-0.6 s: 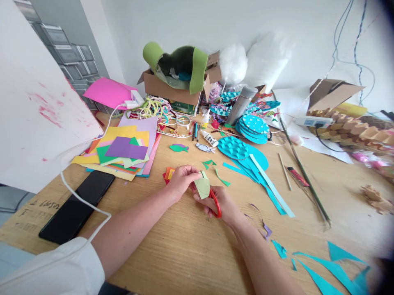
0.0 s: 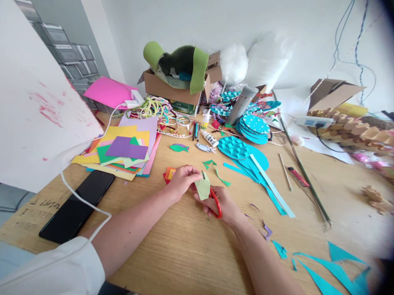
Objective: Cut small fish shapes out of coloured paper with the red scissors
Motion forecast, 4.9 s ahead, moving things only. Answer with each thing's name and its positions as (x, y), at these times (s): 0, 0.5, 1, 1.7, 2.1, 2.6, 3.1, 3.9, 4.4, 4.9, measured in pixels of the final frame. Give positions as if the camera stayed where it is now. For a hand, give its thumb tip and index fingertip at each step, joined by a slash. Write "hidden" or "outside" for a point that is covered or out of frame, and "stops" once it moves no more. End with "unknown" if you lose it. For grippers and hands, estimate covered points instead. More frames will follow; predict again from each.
red-handled scissors: (212, 195) (212, 195) (213, 195) (214, 193) (214, 191) (225, 184) (227, 185) (210, 195) stops
small light green paper piece: (203, 186) (203, 186) (203, 187) (203, 185) (198, 179) (202, 183) (205, 177) (193, 166) stops
left hand: (205, 176)/(200, 178) (205, 176)/(200, 177) (205, 177)/(200, 178) (206, 180)/(203, 180) (201, 175)/(198, 173) (206, 186)/(205, 185) (207, 172)/(207, 177) (201, 168)/(199, 171) (202, 170)/(200, 171) (202, 173)/(201, 175)
right hand: (192, 197)/(202, 202) (192, 197)/(202, 203) (192, 197)/(203, 202) (195, 195)/(201, 199) (198, 190)/(204, 197) (210, 178)/(212, 190) (211, 178)/(213, 188) (199, 185)/(200, 203) stops

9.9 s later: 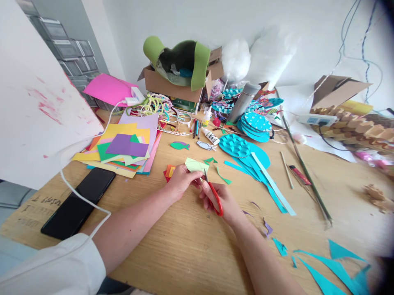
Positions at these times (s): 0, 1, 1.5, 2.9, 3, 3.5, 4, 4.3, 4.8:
small light green paper piece: (196, 166) (198, 167) (198, 167) (198, 170) (198, 170) (199, 180) stops
left hand: (205, 173)/(203, 176) (206, 173)/(204, 176) (205, 173)/(204, 176) (202, 167)/(196, 168) (202, 168)/(196, 168) (207, 173)/(203, 177) stops

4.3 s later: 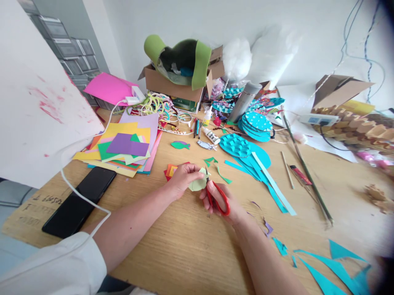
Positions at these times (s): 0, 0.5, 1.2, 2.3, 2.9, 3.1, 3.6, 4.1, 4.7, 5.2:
small light green paper piece: (199, 180) (198, 180) (198, 179) (199, 179) (198, 178) (198, 178) (198, 178) (199, 178) (204, 173) (199, 164)

